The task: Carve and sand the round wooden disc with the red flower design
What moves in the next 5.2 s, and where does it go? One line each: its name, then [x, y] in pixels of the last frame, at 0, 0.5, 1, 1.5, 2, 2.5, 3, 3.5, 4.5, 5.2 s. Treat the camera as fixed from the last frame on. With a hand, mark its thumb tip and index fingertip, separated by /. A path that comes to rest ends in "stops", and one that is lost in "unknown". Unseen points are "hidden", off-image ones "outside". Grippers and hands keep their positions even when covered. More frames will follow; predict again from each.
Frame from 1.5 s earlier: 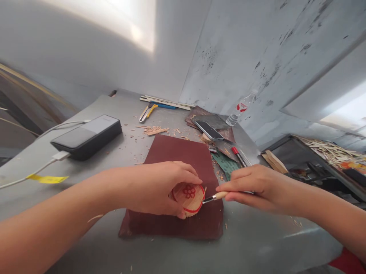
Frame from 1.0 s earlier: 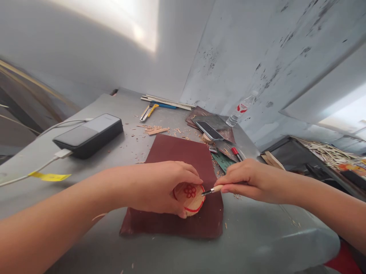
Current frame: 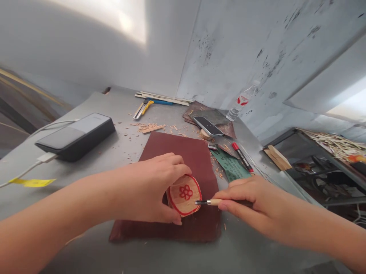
wooden-handled carving knife: [219, 202] [217, 203] [216, 197] [213, 201] [214, 208] [223, 206] [228, 218] [234, 162] [193, 160] [191, 166]
dark red sandpaper sheet: [170, 183] [170, 183] [170, 183] [170, 183] [170, 183] [170, 183] [170, 183] [172, 182] hidden [165, 177]
left hand: [177, 222]/[193, 183] [179, 222]/[192, 188] [177, 220]/[191, 190] [176, 219]/[194, 185] [178, 221]/[194, 186] [175, 225]/[192, 184] [181, 231]/[188, 183] [182, 223]/[187, 181] unknown
right hand: [217, 203]/[225, 221] [215, 207]/[222, 221] [215, 200]/[226, 217] [212, 203]/[230, 219] [214, 211]/[217, 223] [222, 210]/[223, 223] [224, 221]/[219, 222] [230, 142]/[234, 156] [196, 117]/[199, 141] [189, 116]/[191, 139]

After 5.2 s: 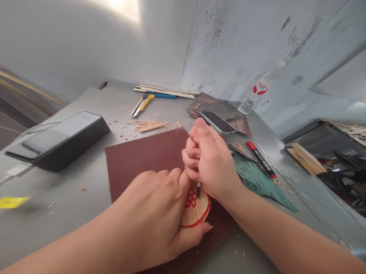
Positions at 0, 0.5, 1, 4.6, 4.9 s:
wooden-handled carving knife: [199, 183] [198, 169] [195, 176] [198, 178] [197, 185]
left hand: [210, 220]/[186, 200] [209, 222]/[193, 179] [210, 219]/[195, 178] [211, 222]/[203, 178] [210, 223]/[201, 176]
right hand: [195, 110]/[199, 142] [192, 118]/[194, 147] [183, 129]/[188, 152] [197, 118]/[199, 150] [190, 119]/[197, 148]

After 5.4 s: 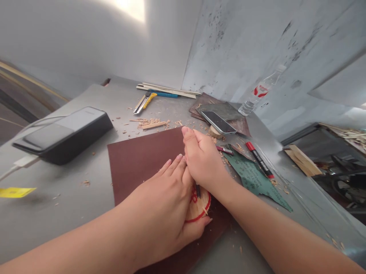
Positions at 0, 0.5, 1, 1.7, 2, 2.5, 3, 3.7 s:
round wooden disc with red flower: [197, 204] [197, 205] [198, 203] [198, 204] [197, 207] [198, 204] [196, 211] [196, 216]
wooden-handled carving knife: [197, 187] [195, 193] [196, 171] [196, 184] [196, 198] [196, 184] [170, 141] [169, 159]
left hand: [210, 216]/[197, 168] [211, 217]/[207, 176] [209, 219]/[193, 173] [210, 220]/[197, 170] [213, 218]/[206, 177] [209, 221]/[196, 172] [211, 217]/[203, 212] [208, 218]/[208, 203]
right hand: [183, 126]/[191, 148] [176, 126]/[188, 151] [186, 129]/[192, 153] [184, 130]/[192, 156] [169, 133]/[185, 159] [184, 132]/[194, 157] [157, 142]/[178, 167] [149, 161]/[181, 192]

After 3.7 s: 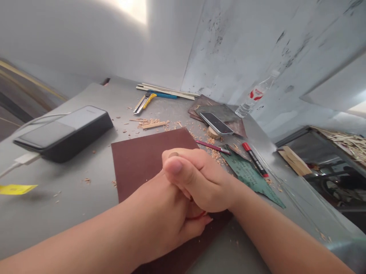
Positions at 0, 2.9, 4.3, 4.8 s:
round wooden disc with red flower: [196, 212] [198, 191] stops
wooden-handled carving knife: [174, 155] hidden [228, 214] hidden
left hand: [208, 213]/[207, 200] [208, 201]/[186, 169] stops

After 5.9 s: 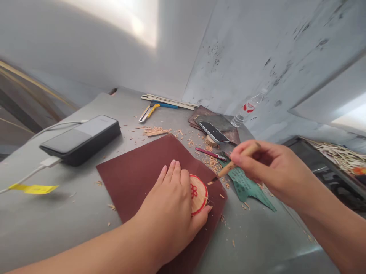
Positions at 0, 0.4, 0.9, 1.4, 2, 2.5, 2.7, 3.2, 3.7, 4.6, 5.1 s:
wooden-handled carving knife: [233, 164] [213, 157] [216, 150] [212, 161] [213, 160] [212, 164] [211, 167] [212, 164] [206, 168] [210, 172] [205, 170]
dark red sandpaper sheet: [161, 192] [161, 192] [161, 192] [169, 191] [178, 191] stops
left hand: [207, 204]/[187, 174] [206, 204]/[187, 176] [205, 207]/[193, 182] unknown
right hand: [230, 154]/[237, 166] [205, 136]/[211, 154] [219, 136]/[216, 143] [219, 134]/[216, 157] [209, 142]/[211, 153] [204, 155]/[211, 157] [205, 157]/[215, 152] [207, 146]/[208, 148] [200, 147]/[200, 148] [206, 150]/[207, 152] [198, 149]/[199, 151]

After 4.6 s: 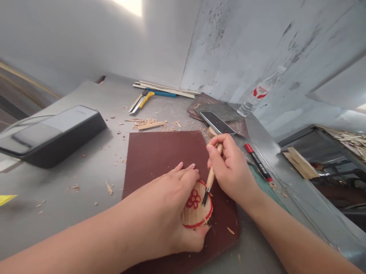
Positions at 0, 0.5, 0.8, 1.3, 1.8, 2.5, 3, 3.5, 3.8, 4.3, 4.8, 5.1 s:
round wooden disc with red flower: [196, 205] [197, 205] [197, 204] [200, 208] [200, 209] [207, 212] [207, 213] [206, 212] stops
wooden-handled carving knife: [212, 173] [206, 171] [212, 169] [227, 192] [224, 195] [230, 205] [222, 201] [226, 197] [228, 203] [219, 194] [223, 198] [220, 195]
left hand: [204, 223]/[200, 194] [203, 225]/[200, 194] [204, 225]/[202, 185] [203, 228]/[209, 198] [202, 230]/[210, 199] [200, 232]/[215, 207] [202, 233]/[212, 203] [201, 231]/[213, 204] [202, 231]/[210, 206] [202, 234]/[212, 201] [202, 234]/[210, 204] [203, 236]/[211, 201]
right hand: [207, 145]/[209, 148] [196, 144]/[198, 146] [201, 150]/[207, 141] [223, 200]/[242, 198] [224, 197]/[232, 194] [231, 207]/[257, 219] [230, 200]/[249, 202] [225, 201]/[239, 203] [228, 211]/[261, 216] [220, 195]/[233, 199] [223, 203]/[242, 207] [220, 199]/[240, 202]

